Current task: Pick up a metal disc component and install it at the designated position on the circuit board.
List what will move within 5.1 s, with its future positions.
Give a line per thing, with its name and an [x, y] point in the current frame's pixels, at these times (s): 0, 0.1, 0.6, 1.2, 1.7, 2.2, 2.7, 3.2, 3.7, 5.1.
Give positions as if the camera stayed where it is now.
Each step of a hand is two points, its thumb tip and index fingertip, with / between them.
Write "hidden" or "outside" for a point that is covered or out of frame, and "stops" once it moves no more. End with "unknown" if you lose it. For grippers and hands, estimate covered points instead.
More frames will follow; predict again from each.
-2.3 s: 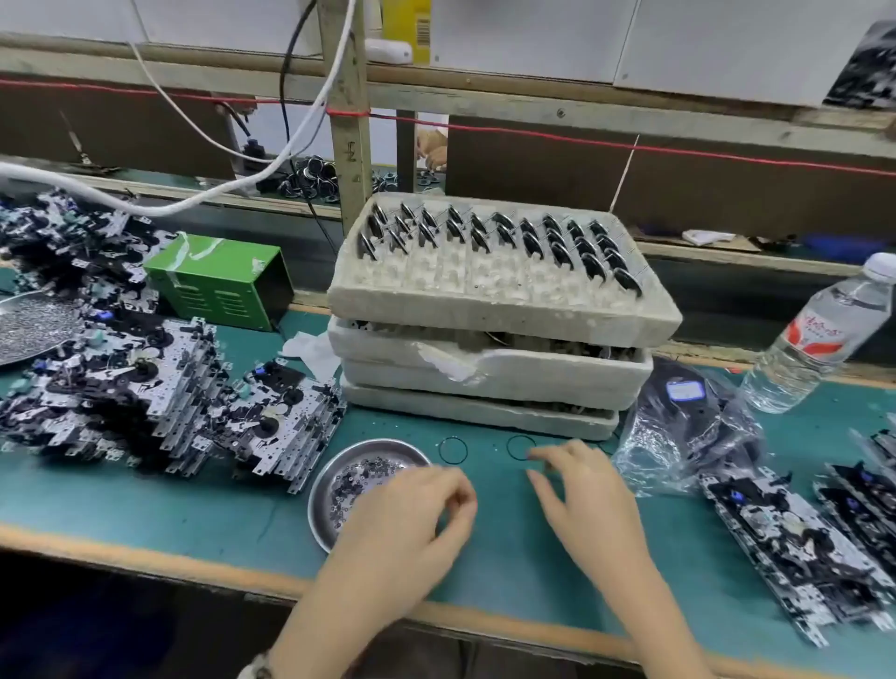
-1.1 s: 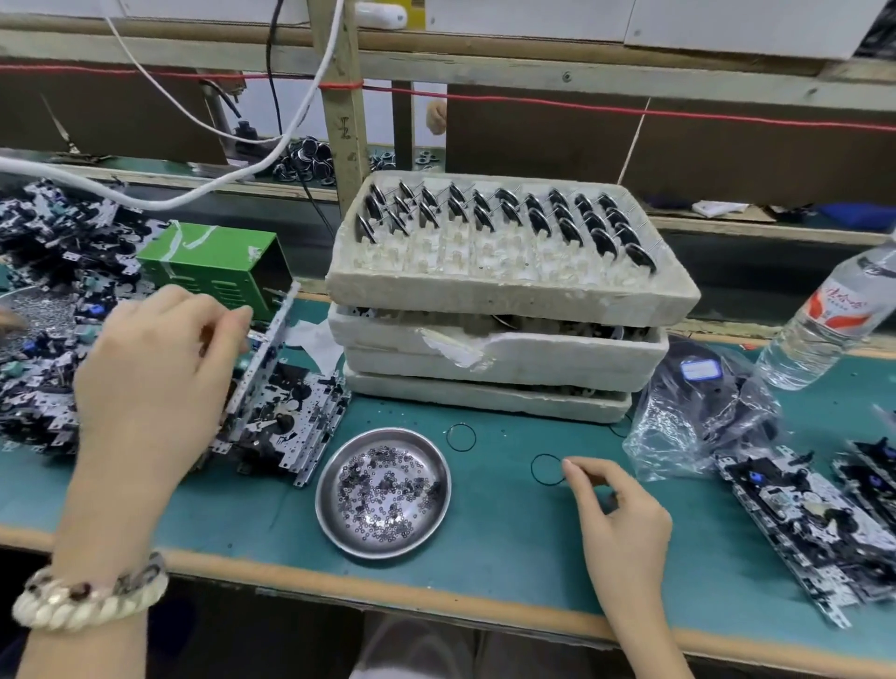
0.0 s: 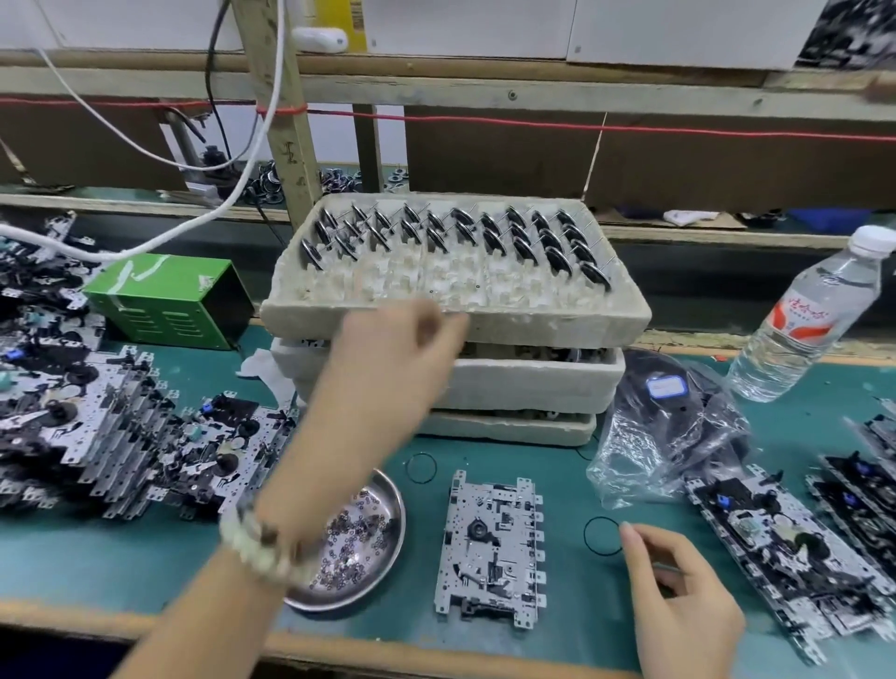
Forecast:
metal mechanism board: [491, 547] [491, 547] [491, 547] [491, 547] [491, 547] [491, 547] [491, 547] [491, 547] [491, 551] [540, 532]
thin black rubber ring: [603, 536] [603, 537] [605, 538] [650, 473] [551, 491] [553, 503] [513, 525] [514, 532] [510, 567] hidden
metal flywheel disc: hidden hidden hidden [539, 444] [539, 497] [531, 521] [508, 528] [510, 535] [511, 566] [557, 475]
left hand: [472, 311]/[461, 349] [433, 233]/[427, 270] [416, 217]/[415, 224] [515, 431]/[518, 462] [507, 485]/[505, 512] [501, 506]/[501, 517] [476, 504]/[472, 518] [477, 514]/[478, 527] [509, 516]/[508, 480] [551, 460]/[554, 459]
right hand: [616, 530]/[624, 536] [614, 529]/[622, 535] [620, 530]/[626, 533] [690, 478]/[658, 472] [578, 465]/[585, 486] [564, 485]/[548, 503] [509, 538]/[554, 533] [514, 543]/[556, 540] [509, 593]/[562, 594] [558, 468]/[600, 486]

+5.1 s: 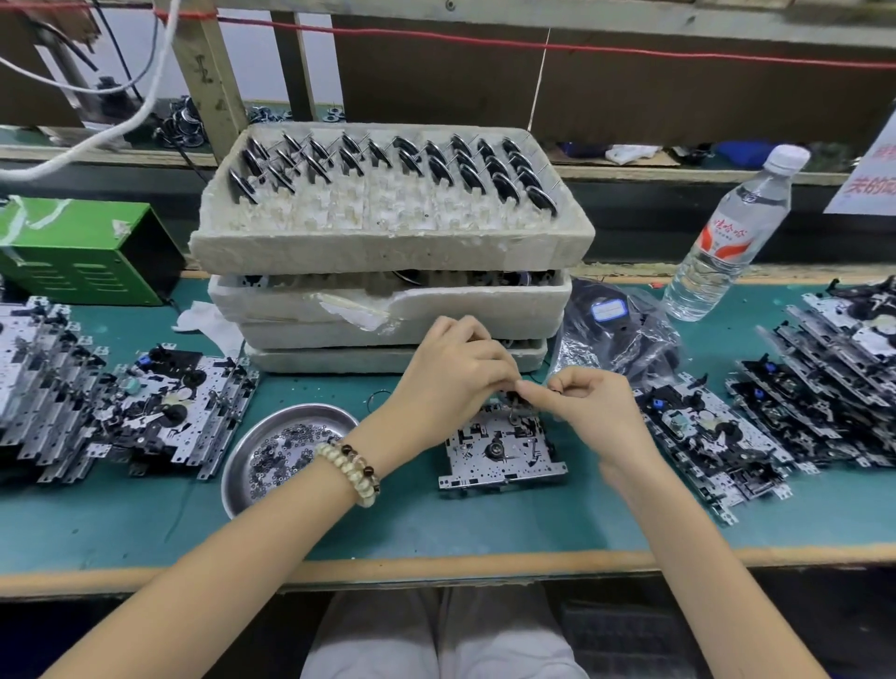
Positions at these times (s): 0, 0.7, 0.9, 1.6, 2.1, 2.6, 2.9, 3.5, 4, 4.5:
metal mechanism board: [500, 445] [500, 445] [500, 445] [500, 445] [500, 445] [493, 445] [492, 445] [489, 449] [479, 479] [470, 470]
thin black rubber ring: hidden hidden hidden hidden [520, 410] hidden hidden hidden hidden [470, 464]
metal flywheel disc: [514, 393] [517, 395] [518, 397] [526, 404] [520, 409] [515, 417] [517, 417] [509, 415] [483, 446] [479, 438]
left hand: [507, 381]/[510, 380] [507, 381]/[518, 384] [512, 386]/[517, 387] [515, 394]/[525, 396] [513, 379]/[520, 369] [521, 418]/[515, 391] [521, 417]/[515, 392] [522, 408]/[537, 399] [482, 419]/[483, 427] [429, 436]/[451, 424]
right hand: [514, 386]/[553, 399] [523, 399]/[561, 389] [522, 402]/[561, 392] [525, 417]/[566, 411] [519, 434]/[560, 430] [508, 437]/[531, 452] [463, 459]/[481, 464] [506, 463]/[514, 456] [537, 472]/[544, 492] [526, 462]/[544, 501]

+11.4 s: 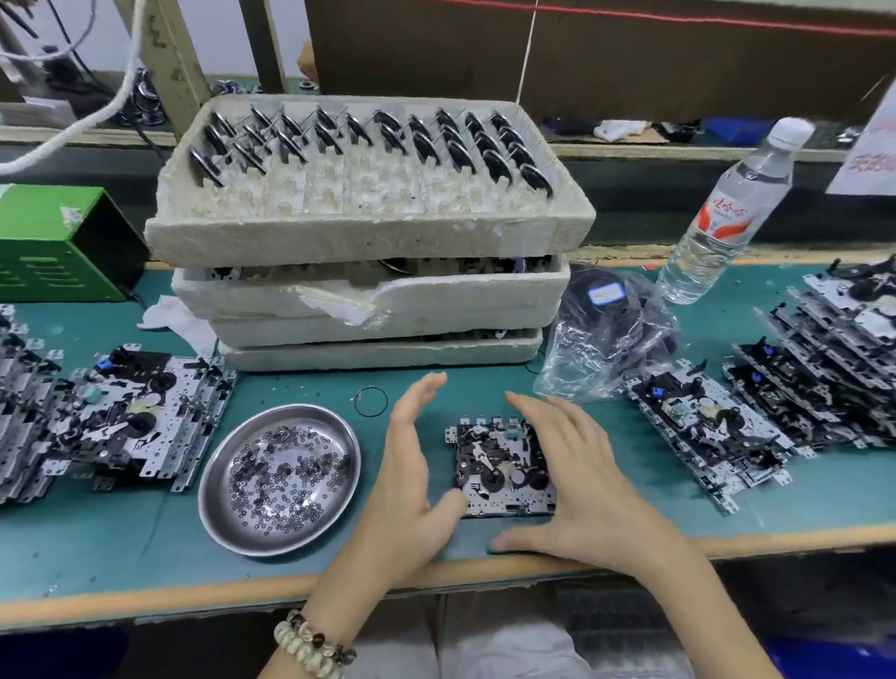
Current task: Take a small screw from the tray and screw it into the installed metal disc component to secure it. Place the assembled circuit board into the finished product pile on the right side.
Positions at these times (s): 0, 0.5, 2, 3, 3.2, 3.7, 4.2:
metal mechanism board: [504, 468] [504, 463] [715, 393] stops
bunch of black rubber rings: hidden hidden hidden hidden hidden [564, 396] [468, 368]
left hand: [450, 485]/[438, 376] [452, 475]/[441, 381] [464, 457]/[468, 411] [464, 455]/[476, 422] [465, 455]/[475, 422] [465, 456]/[475, 424] [446, 447]/[458, 419]
right hand: [487, 547]/[504, 397] [477, 524]/[483, 384] [559, 408]/[545, 376] [600, 328]/[596, 314] [603, 334]/[603, 332] [559, 407]/[563, 412] [480, 422]/[480, 409]

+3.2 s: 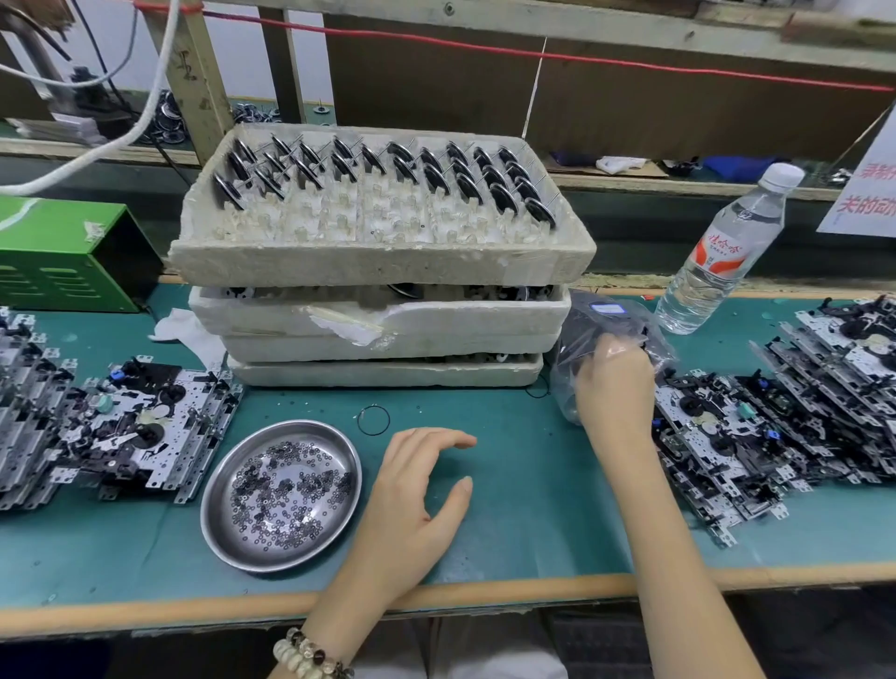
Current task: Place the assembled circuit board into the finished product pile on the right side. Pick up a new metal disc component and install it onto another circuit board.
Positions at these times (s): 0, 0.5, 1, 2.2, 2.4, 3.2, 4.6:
bunch of black rubber rings: hidden [563, 421] [470, 390] [476, 407] stops
metal mechanism board: [146, 421] [146, 421] [146, 421] [155, 421] [159, 420] [99, 388] [442, 494]
thin black rubber ring: hidden hidden hidden [500, 431] [514, 415] [519, 444] [531, 417]
left hand: [465, 477]/[476, 444] [465, 478]/[476, 447] [446, 468]/[459, 441] [207, 404]/[171, 401] [198, 402]/[149, 428] [97, 297]/[73, 341] [418, 450]/[414, 482]
right hand: [602, 361]/[603, 359] [558, 432]/[562, 438] [480, 444]/[481, 432] [508, 424]/[513, 426] [524, 415]/[529, 421] [529, 416]/[533, 425] [542, 419]/[545, 423]

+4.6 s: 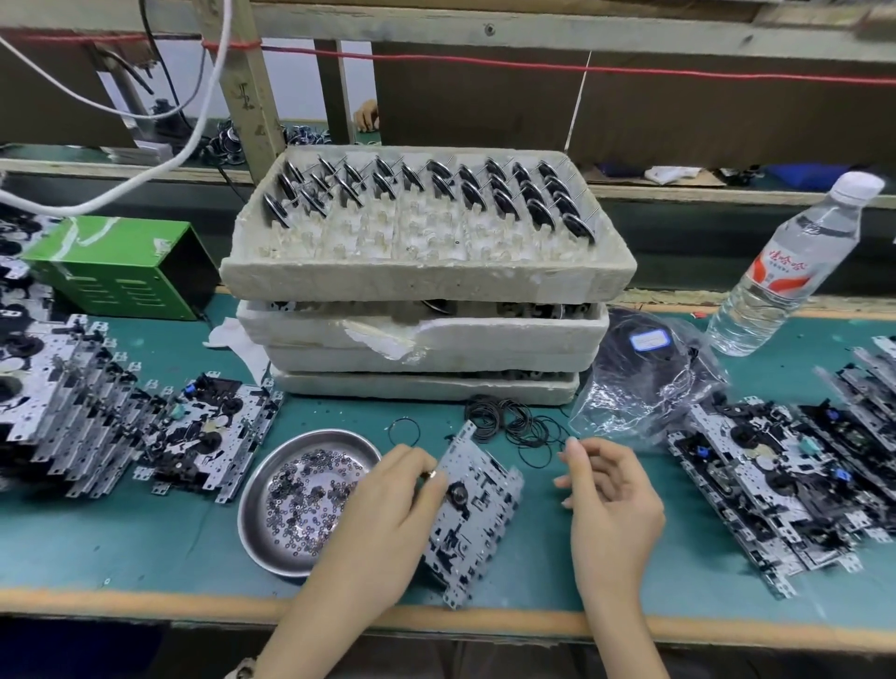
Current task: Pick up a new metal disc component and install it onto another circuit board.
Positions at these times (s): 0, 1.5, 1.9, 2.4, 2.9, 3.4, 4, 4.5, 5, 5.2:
metal mechanism board: [466, 514] [490, 527] stops
thin black rubber ring: [563, 440] [574, 442] [569, 450] [522, 451] [488, 482] [525, 484] [505, 510] [519, 512] [525, 521] [517, 499]
metal flywheel disc: hidden hidden [531, 285] [468, 475] [474, 499] [492, 521] [499, 520] [499, 535] [519, 526] [514, 502]
left hand: [444, 467]/[439, 500] [489, 170]/[485, 181] [511, 272]/[512, 299] [448, 468]/[450, 486] [457, 485]/[456, 497] [473, 507]/[466, 526] [475, 508]/[465, 532] [482, 519]/[477, 539] [489, 510]/[481, 515] [490, 485]/[480, 492]
right hand: [574, 442]/[577, 447] [578, 443]/[577, 447] [572, 448]/[575, 449] [518, 456]/[519, 470] [508, 453]/[508, 460] [536, 484]/[538, 500] [528, 503]/[534, 500] [532, 490]/[541, 511] [527, 519]/[569, 526] [512, 520]/[567, 518]

